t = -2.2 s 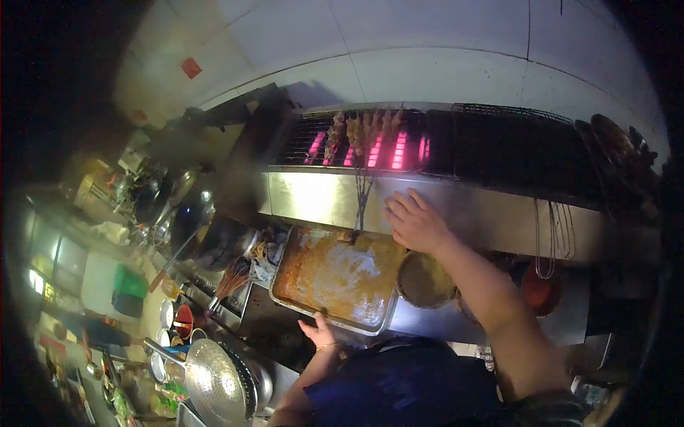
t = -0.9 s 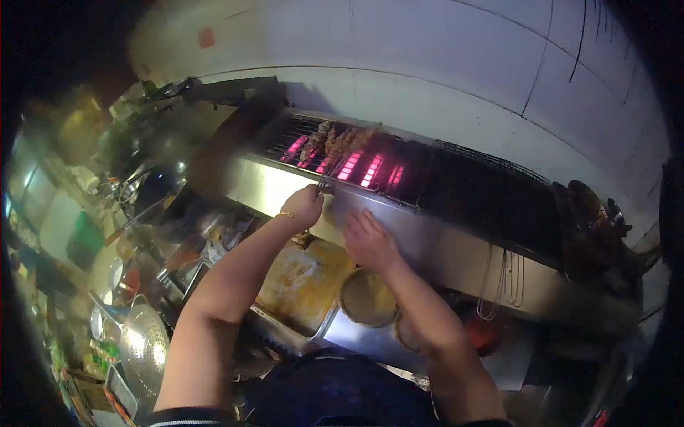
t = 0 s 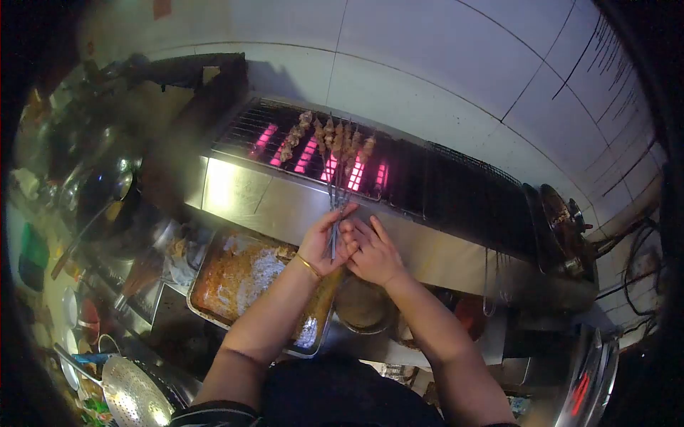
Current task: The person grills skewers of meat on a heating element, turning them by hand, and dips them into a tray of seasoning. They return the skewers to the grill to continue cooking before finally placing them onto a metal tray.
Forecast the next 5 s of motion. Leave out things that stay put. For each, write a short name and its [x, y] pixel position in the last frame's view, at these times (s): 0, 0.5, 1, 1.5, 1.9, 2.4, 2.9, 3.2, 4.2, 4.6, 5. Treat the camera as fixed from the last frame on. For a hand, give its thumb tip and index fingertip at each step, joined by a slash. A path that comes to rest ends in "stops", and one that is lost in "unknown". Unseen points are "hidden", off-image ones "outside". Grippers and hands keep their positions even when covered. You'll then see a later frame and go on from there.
single meat skewer: [294, 139] [294, 139] [292, 134] [235, 153] [167, 258] [185, 266] [188, 262] [222, 281] [267, 311] stops
left hand: [335, 212]/[354, 205] [267, 179]/[282, 181] [277, 181]/[286, 177] [246, 232]/[248, 222] [216, 317]/[215, 311] [218, 316]/[219, 311] [219, 313]/[221, 309] [243, 335]/[247, 332] [282, 353]/[287, 349] [286, 355]/[290, 352] [287, 356]/[292, 354]
right hand: [348, 258]/[344, 239] [349, 252]/[346, 238] [349, 252]/[345, 239] [350, 255]/[344, 238] [284, 327]/[275, 296] [224, 298]/[211, 285] [299, 357]/[292, 344] [293, 350]/[305, 346] [280, 290]/[279, 288] [286, 284]/[284, 281] [287, 290]/[288, 282]

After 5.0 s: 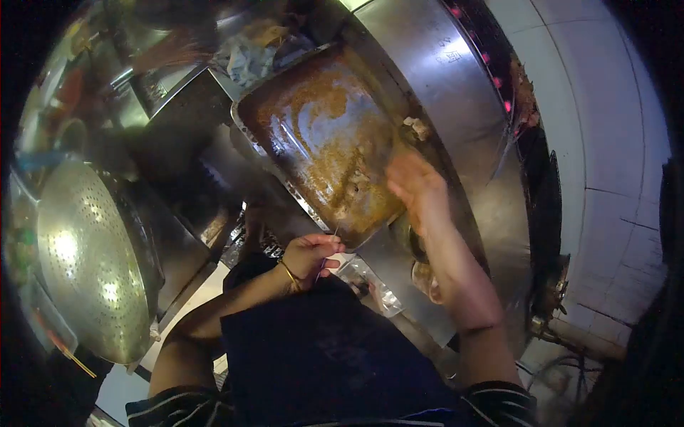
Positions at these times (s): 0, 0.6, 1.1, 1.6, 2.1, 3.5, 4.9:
bunch of meat skewers: [522, 105] [522, 105] [522, 105] [522, 105] [522, 105] [522, 105] [547, 96]
single meat skewer: [352, 176] [352, 163] [530, 35] [502, 33] stops
left hand: [336, 244]/[339, 242] [321, 239]/[325, 235] [508, 76]/[504, 74] [484, 66]/[487, 78] [303, 221]/[305, 218] [248, 247]/[237, 238] [524, 150]/[521, 151]
right hand: [400, 172]/[395, 161] [443, 200]/[440, 175] [474, 199]/[478, 182] [474, 198]/[480, 182] [462, 196]/[485, 170] [472, 205]/[493, 177] [475, 206]/[491, 183]

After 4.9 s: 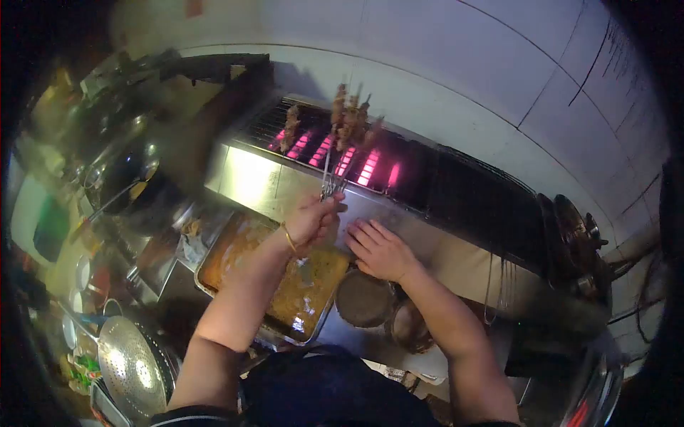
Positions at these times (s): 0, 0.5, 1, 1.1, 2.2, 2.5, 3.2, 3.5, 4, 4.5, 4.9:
bunch of meat skewers: [346, 130] [340, 148] stops
left hand: [331, 198]/[343, 196] [326, 196]/[347, 192] [273, 190]/[290, 184] [273, 180]/[289, 174] [287, 168]/[296, 165] [287, 171]/[294, 168] [305, 230]/[317, 243] [347, 343]/[338, 347] [348, 347]/[341, 356] [360, 357]/[351, 363] [365, 372]/[359, 376]

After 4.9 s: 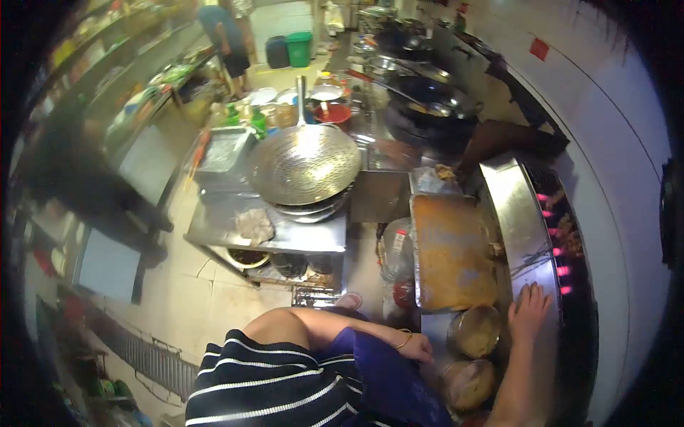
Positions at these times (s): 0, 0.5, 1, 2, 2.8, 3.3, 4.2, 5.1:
bunch of meat skewers: [566, 237] [566, 237] [566, 237] [566, 237] [566, 237] [566, 237] [569, 241] [276, 132]
single meat skewer: [555, 200] [555, 200] [555, 200] [555, 202] [556, 201] [556, 201] [559, 201] [205, 141]
left hand: [432, 364]/[419, 363] [415, 361]/[401, 362] [492, 227]/[496, 231] [537, 208]/[542, 220] [499, 205]/[496, 212] [500, 205]/[496, 211] [541, 206]/[545, 211] [206, 209]/[216, 198]
right hand: [516, 305]/[528, 286] [516, 302]/[524, 294] [544, 272]/[538, 270] [483, 257]/[474, 257] [476, 255]/[483, 255] [502, 256]/[498, 246] [550, 255]/[542, 253] [271, 221]/[263, 217]

